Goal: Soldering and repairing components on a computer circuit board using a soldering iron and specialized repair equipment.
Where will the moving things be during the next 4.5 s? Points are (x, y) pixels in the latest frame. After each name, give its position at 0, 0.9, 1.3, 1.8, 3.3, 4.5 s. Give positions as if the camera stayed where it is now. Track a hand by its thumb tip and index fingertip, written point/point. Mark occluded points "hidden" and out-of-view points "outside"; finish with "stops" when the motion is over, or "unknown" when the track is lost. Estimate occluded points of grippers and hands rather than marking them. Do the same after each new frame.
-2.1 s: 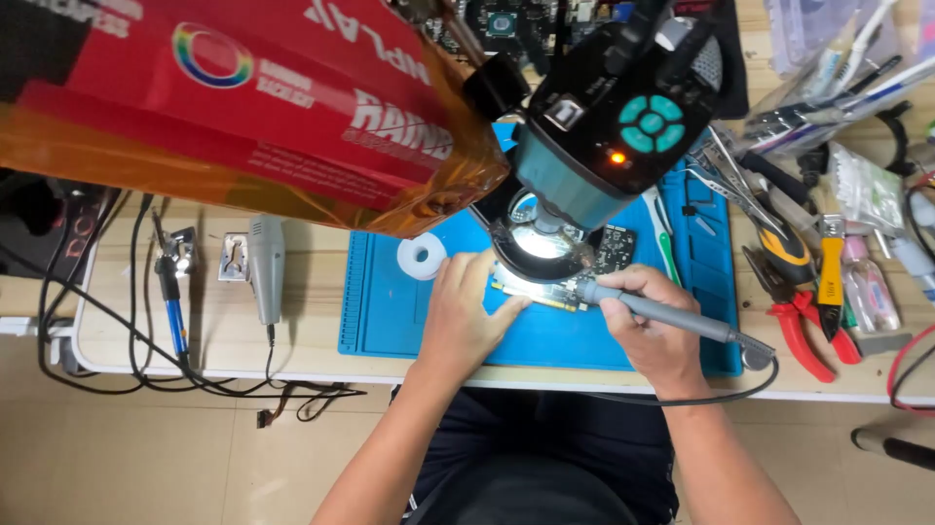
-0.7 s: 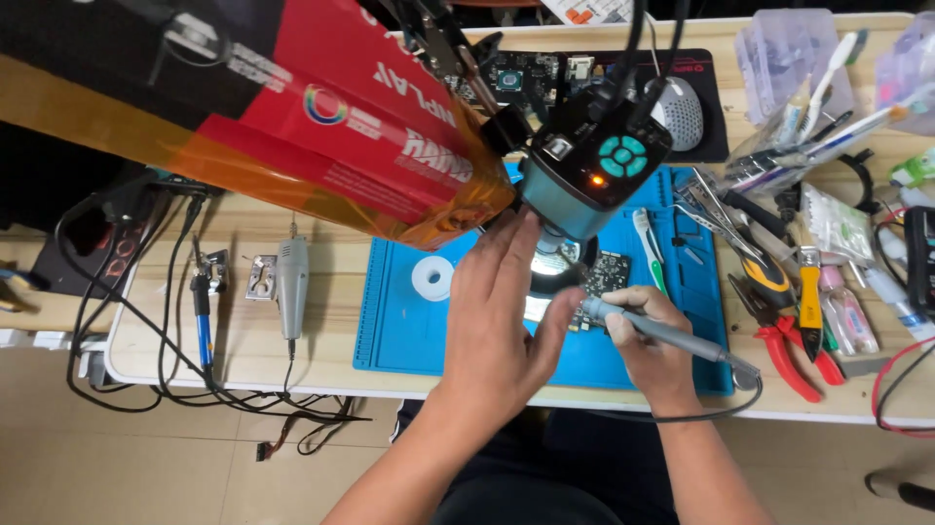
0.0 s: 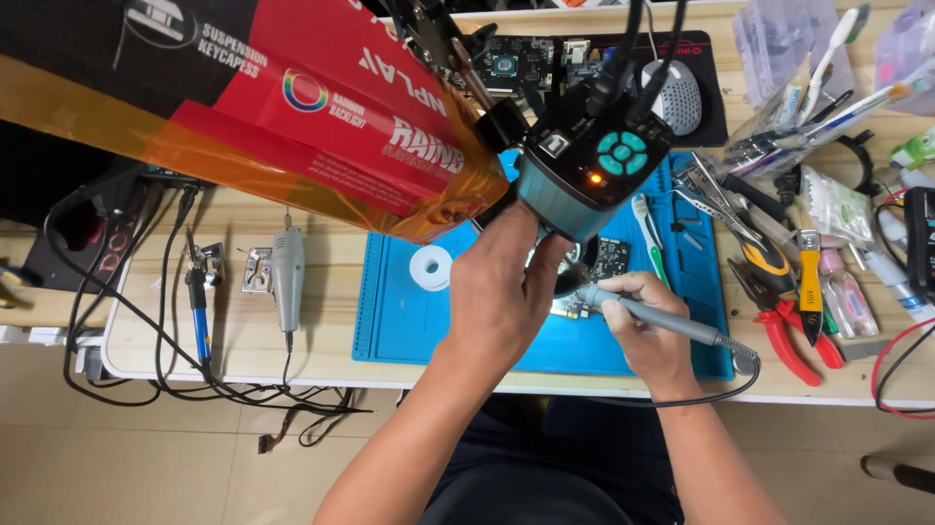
small dark circuit board: (570, 280) (570, 280) (567, 281) (566, 280) (554, 279) (552, 269)
left hand: (553, 237)/(556, 209) (520, 335)/(513, 306) (519, 308)/(507, 282) (518, 305)/(510, 287) (503, 302)/(490, 254) (497, 282)/(490, 250)

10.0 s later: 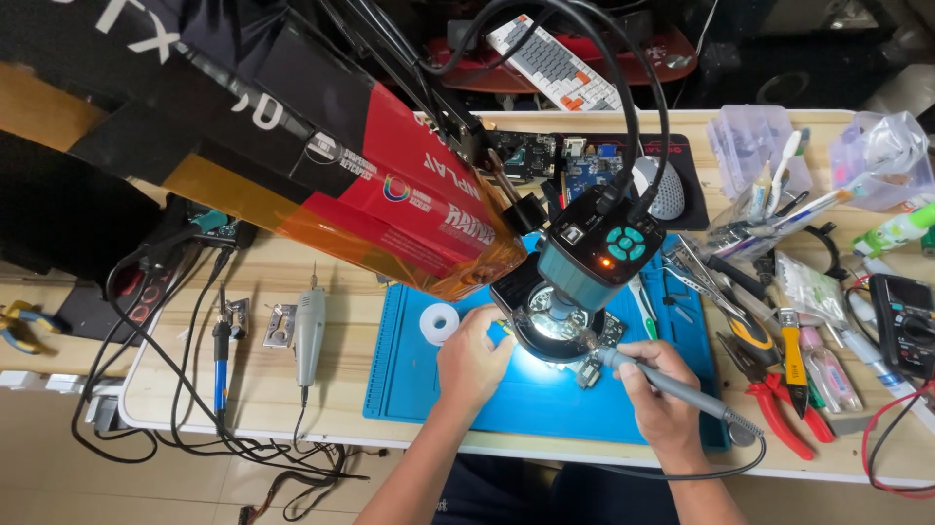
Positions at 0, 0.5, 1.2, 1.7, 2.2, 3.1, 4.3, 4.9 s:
gray soldering iron: (663, 381) (661, 378) (661, 391) (661, 391) (661, 391) (639, 401) stops
small dark circuit board: (562, 335) (562, 335) (568, 341) (573, 346) stops
left hand: (509, 337)/(507, 315) (509, 334)/(510, 313) (508, 335)/(512, 318) (511, 335)/(518, 317) (509, 337)/(516, 319) (507, 350)/(514, 315) (576, 317)/(549, 273) (578, 314)/(550, 280)
right hand: (627, 364)/(620, 350) (624, 359)/(622, 343) (626, 370)/(621, 355) (630, 373)/(629, 355) (627, 371)/(629, 352) (612, 375)/(618, 363) (611, 382)/(618, 367) (615, 371)/(620, 360)

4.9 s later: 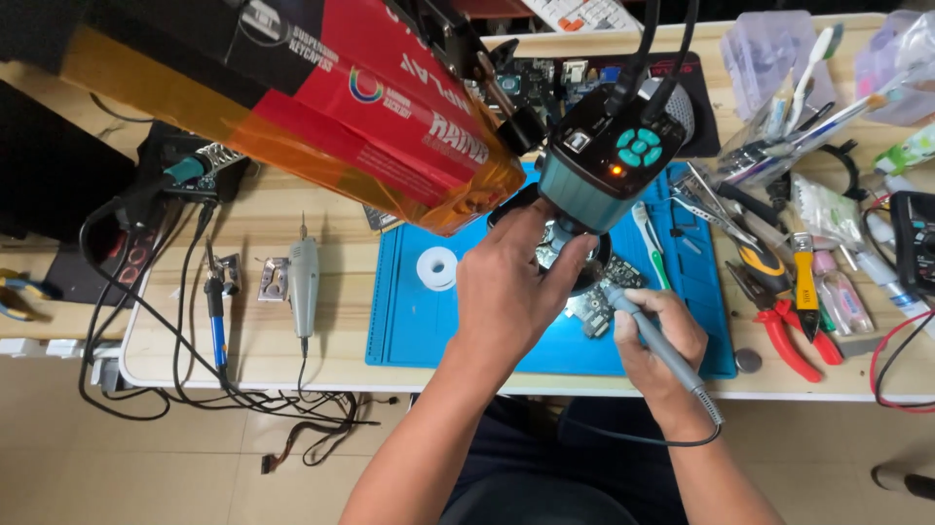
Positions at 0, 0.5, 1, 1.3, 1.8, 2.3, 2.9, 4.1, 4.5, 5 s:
gray soldering iron: (653, 337) (653, 335) (653, 334) (654, 335) (656, 337) (656, 340) (656, 339) (672, 317) stops
left hand: (586, 241)/(556, 206) (587, 237)/(555, 200) (582, 238)/(550, 207) (580, 239)/(552, 208) (579, 237)/(555, 209) (575, 239)/(551, 209) (503, 323)/(509, 313) (522, 290)/(516, 252) (524, 300)/(520, 261) (527, 298)/(521, 268)

